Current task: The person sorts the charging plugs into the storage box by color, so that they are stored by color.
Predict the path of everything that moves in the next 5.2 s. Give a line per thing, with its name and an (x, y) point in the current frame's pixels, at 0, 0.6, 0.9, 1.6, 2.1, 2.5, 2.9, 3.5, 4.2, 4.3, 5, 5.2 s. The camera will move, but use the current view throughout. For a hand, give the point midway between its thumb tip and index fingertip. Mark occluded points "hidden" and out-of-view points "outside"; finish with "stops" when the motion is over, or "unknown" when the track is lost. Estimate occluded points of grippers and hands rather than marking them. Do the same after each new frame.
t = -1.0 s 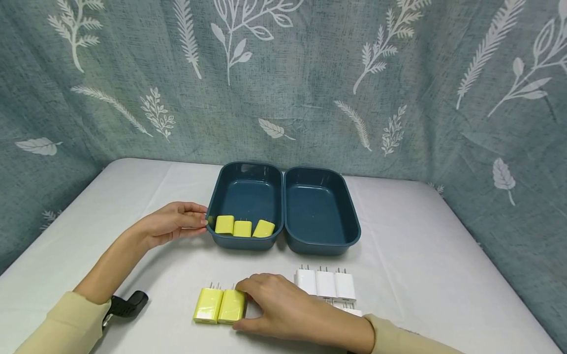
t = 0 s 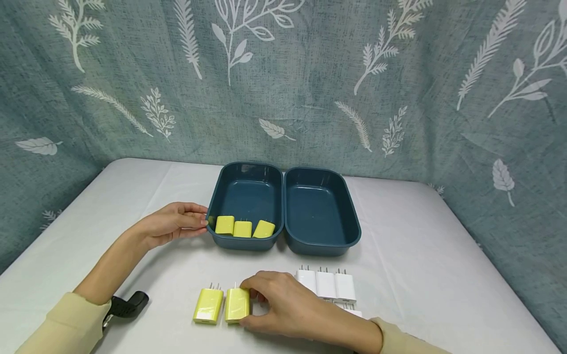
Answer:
yellow charging plug: (237, 305) (243, 285) (244, 272) (253, 239) (254, 215) (251, 207) (247, 204) (242, 206) (240, 208) stops
right hand: (249, 303) (256, 285) (258, 272) (265, 240) (265, 218) (263, 208) (258, 203) (253, 204) (250, 207) (250, 207) (247, 204) (244, 207)

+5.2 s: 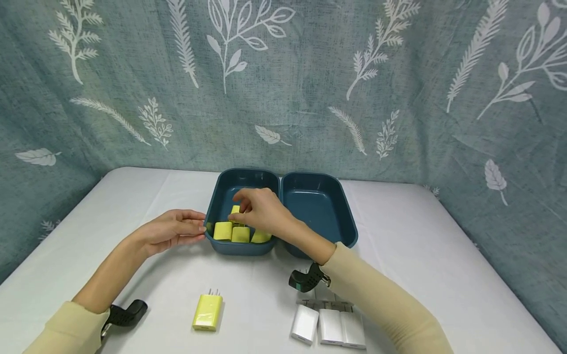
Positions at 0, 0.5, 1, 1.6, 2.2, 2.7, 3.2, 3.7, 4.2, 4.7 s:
yellow charging plug: (206, 311) (206, 311) (206, 311) (206, 311) (207, 311) (207, 312) (207, 312) (210, 305) (221, 291) (234, 273)
right hand: (240, 210) (229, 239) (227, 285) (223, 304) (222, 309) (221, 308) (222, 309) (226, 302) (235, 290) (246, 273)

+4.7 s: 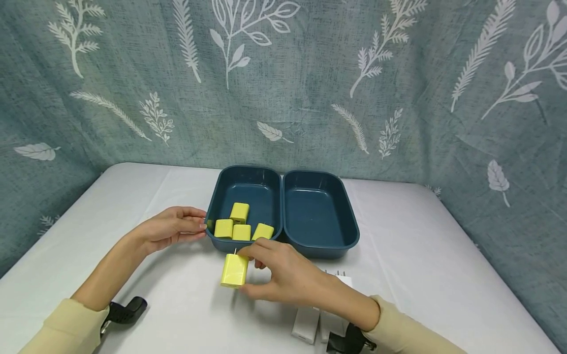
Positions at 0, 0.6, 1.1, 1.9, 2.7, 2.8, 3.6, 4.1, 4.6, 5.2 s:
yellow charging plug: (235, 270) (247, 246) (255, 229) (257, 210) (258, 205) (258, 205) (258, 215) stops
right hand: (248, 271) (262, 247) (268, 231) (268, 212) (268, 205) (267, 205) (266, 210) (270, 209) (277, 212) (304, 222)

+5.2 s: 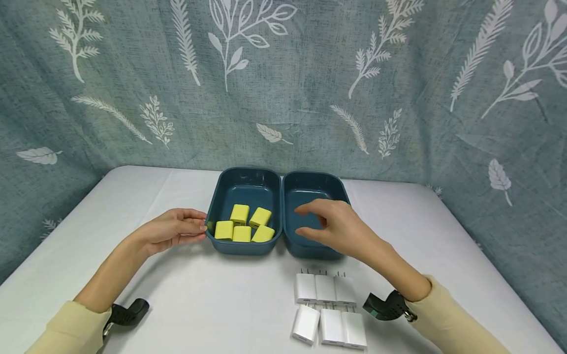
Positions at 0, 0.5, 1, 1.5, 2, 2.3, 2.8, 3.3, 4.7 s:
white charging plug: (345, 289) (345, 289) (345, 289) (345, 289) (344, 289) (344, 289) (347, 288) (346, 274) (321, 226)
right hand: (303, 223) (328, 252) (345, 280) (352, 287) (350, 288) (351, 289) (356, 287) (356, 276) (330, 228)

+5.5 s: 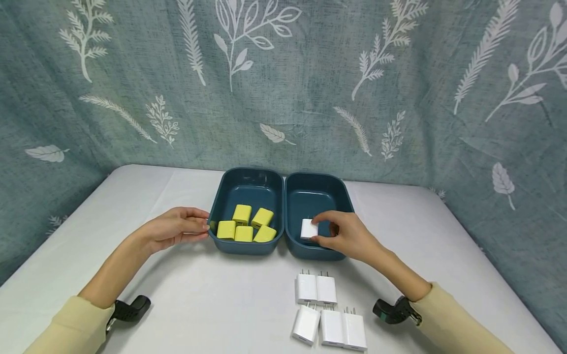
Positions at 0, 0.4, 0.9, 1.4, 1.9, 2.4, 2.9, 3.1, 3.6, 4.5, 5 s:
right hand: (318, 231) (314, 230) (310, 233) (314, 230) (327, 235) (339, 245) (342, 264) (342, 272) (334, 285) (332, 284) (335, 280)

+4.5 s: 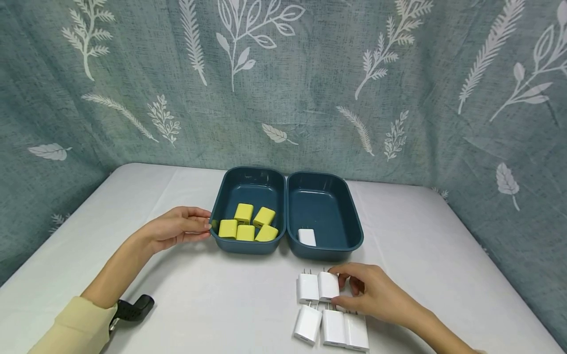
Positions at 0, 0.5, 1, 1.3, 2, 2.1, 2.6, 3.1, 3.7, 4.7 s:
white charging plug: (329, 286) (331, 282) (334, 272) (335, 260) (338, 233) (338, 232) (332, 230) (325, 235) (322, 238) (321, 238)
right hand: (334, 285) (337, 281) (341, 273) (343, 262) (346, 235) (345, 233) (340, 229) (334, 234) (330, 237) (329, 244)

